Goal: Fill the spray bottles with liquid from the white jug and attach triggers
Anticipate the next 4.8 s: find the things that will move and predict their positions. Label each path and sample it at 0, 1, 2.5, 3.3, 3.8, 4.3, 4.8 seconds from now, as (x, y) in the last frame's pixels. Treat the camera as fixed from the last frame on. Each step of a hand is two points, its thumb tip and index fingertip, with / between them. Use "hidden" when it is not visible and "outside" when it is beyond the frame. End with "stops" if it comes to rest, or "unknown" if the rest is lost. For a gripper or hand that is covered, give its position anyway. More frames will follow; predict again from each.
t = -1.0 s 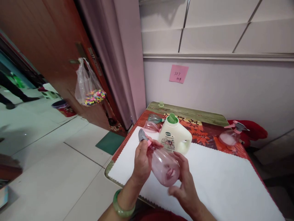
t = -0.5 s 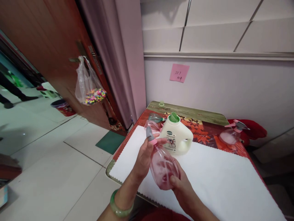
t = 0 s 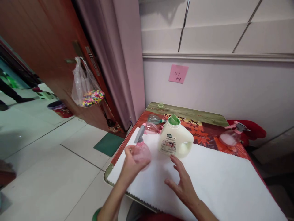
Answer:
pink spray bottle with trigger: (142, 152) (147, 131) stops
pink spray bottle body: (229, 138) (229, 138) (231, 170) (190, 205) (207, 213) (199, 209) (215, 176)
grey and pink spray trigger: (240, 127) (240, 127) (266, 145) (203, 176) (214, 187) (207, 180) (126, 137)
left hand: (147, 160)/(138, 146) (145, 136)/(151, 128) (184, 164)/(184, 157) (195, 171)/(204, 183) (209, 180)/(212, 185) (202, 178)/(208, 181) (126, 139)/(131, 139)
right hand: (167, 180)/(171, 159) (178, 176)/(177, 170) (242, 176)/(232, 155) (204, 191)/(167, 200) outside/(220, 199) outside/(197, 192) (226, 197)/(225, 171)

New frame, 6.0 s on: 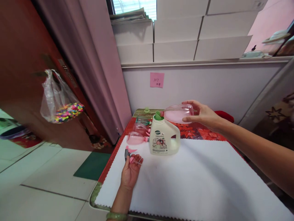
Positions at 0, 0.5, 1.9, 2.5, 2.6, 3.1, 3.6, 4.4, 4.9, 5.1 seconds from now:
pink spray bottle body: (178, 114) (177, 112) (170, 104) (162, 99) (162, 99) (163, 100) (164, 100) (175, 105) (197, 164) (203, 172)
grey and pink spray trigger: (128, 153) (129, 153) (129, 153) (128, 153) (128, 153) (128, 153) (128, 153) (129, 154) (127, 131) (143, 128)
left hand: (129, 157)/(133, 156) (130, 156)/(133, 156) (129, 156)/(134, 155) (129, 156)/(133, 155) (129, 156)/(133, 155) (129, 156)/(133, 155) (129, 156)/(133, 155) (129, 156)/(133, 156) (126, 136)/(135, 135) (142, 131)/(152, 131)
right hand: (184, 120)/(182, 105) (182, 119)/(179, 101) (176, 110)/(165, 94) (169, 104)/(153, 90) (169, 103)/(153, 90) (169, 105)/(153, 90) (170, 104)/(155, 89) (181, 113)/(171, 94) (206, 170)/(202, 154) (212, 186)/(212, 163)

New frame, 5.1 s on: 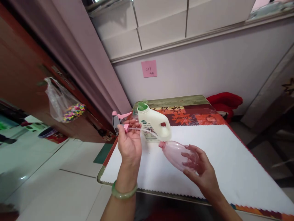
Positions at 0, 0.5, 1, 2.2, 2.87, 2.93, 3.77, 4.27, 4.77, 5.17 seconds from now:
pink spray bottle body: (180, 156) (188, 152) (185, 150) (176, 157) (172, 162) (172, 163) (113, 153) (124, 139) (122, 140) (124, 136)
grey and pink spray trigger: (118, 121) (135, 119) (158, 125) (156, 125) (155, 127) (156, 127) (129, 142) (140, 143) (139, 145) (139, 140)
left hand: (117, 124)/(128, 123) (137, 122)/(147, 122) (159, 127)/(167, 129) (154, 131)/(164, 134) (154, 134)/(164, 138) (154, 134)/(165, 139) (121, 155)/(114, 143) (125, 146)/(128, 133) (131, 145)/(115, 133) (132, 140)/(118, 130)
right hand: (184, 167)/(190, 147) (192, 164)/(199, 145) (182, 162)/(199, 145) (176, 171)/(181, 151) (173, 178)/(175, 153) (177, 179)/(173, 156) (177, 165)/(177, 160) (176, 168)/(177, 163) stops

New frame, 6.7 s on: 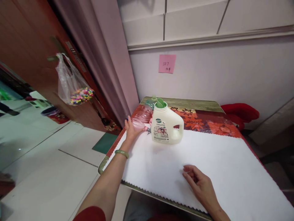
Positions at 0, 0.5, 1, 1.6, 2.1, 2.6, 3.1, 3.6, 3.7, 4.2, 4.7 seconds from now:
pink spray bottle body: (137, 125) (147, 128) (147, 128) (147, 128) (147, 128) (147, 128) (147, 128) (147, 128) (147, 126) (182, 128) (233, 132)
grey and pink spray trigger: (149, 130) (152, 130) (152, 130) (152, 130) (152, 130) (152, 130) (152, 130) (152, 130) (152, 128) (185, 133) (226, 135)
white jug with green spout: (166, 124) (166, 124) (167, 128) (129, 135) (124, 132) stops
left hand: (146, 129)/(129, 117) (183, 146)/(178, 136) (194, 136)/(187, 134) (119, 139)/(115, 137) (122, 139)/(107, 130) (188, 137)/(187, 151) (196, 102)/(203, 125) (166, 135)/(162, 128) (161, 133)/(157, 125) (181, 137)/(178, 127) (209, 143)/(205, 130)
right hand: (184, 174)/(184, 170) (185, 173)/(184, 169) (186, 174)/(185, 171) (185, 175)/(184, 171) (185, 173)/(184, 170) (207, 136)/(202, 154) (233, 100)/(216, 124) (193, 139)/(196, 145) (194, 139)/(196, 146) (195, 141)/(195, 142) (206, 136)/(200, 132)

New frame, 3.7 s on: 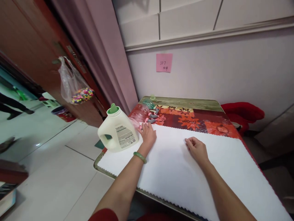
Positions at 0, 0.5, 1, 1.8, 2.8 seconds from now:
pink spray bottle body: (134, 124) (160, 127) (200, 130) (175, 131) (182, 125)
grey and pink spray trigger: (145, 127) (173, 132) (211, 134) (178, 119) (178, 117)
left hand: (154, 131)/(151, 124) (172, 136)/(170, 126) (197, 143)/(194, 129) (179, 136)/(169, 127) (180, 138)/(169, 128)
right hand: (186, 139)/(188, 146) (186, 141)/(187, 142) (197, 136)/(192, 131) (171, 126)/(172, 124) (172, 125)/(175, 125)

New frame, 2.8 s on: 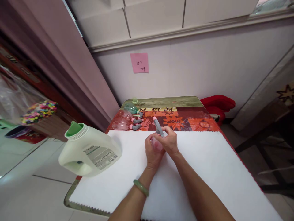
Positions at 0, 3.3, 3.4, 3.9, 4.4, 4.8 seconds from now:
pink spray bottle body: (156, 145) hidden (154, 139) (154, 139) (155, 139) (158, 136)
grey and pink spray trigger: (158, 126) (182, 116) (178, 122) (191, 137) (190, 145) (191, 145)
right hand: (154, 134)/(159, 132) (181, 121)/(181, 121) (183, 127)/(186, 127) (198, 142)/(199, 144) (196, 151)/(202, 143) (179, 160)/(179, 155)

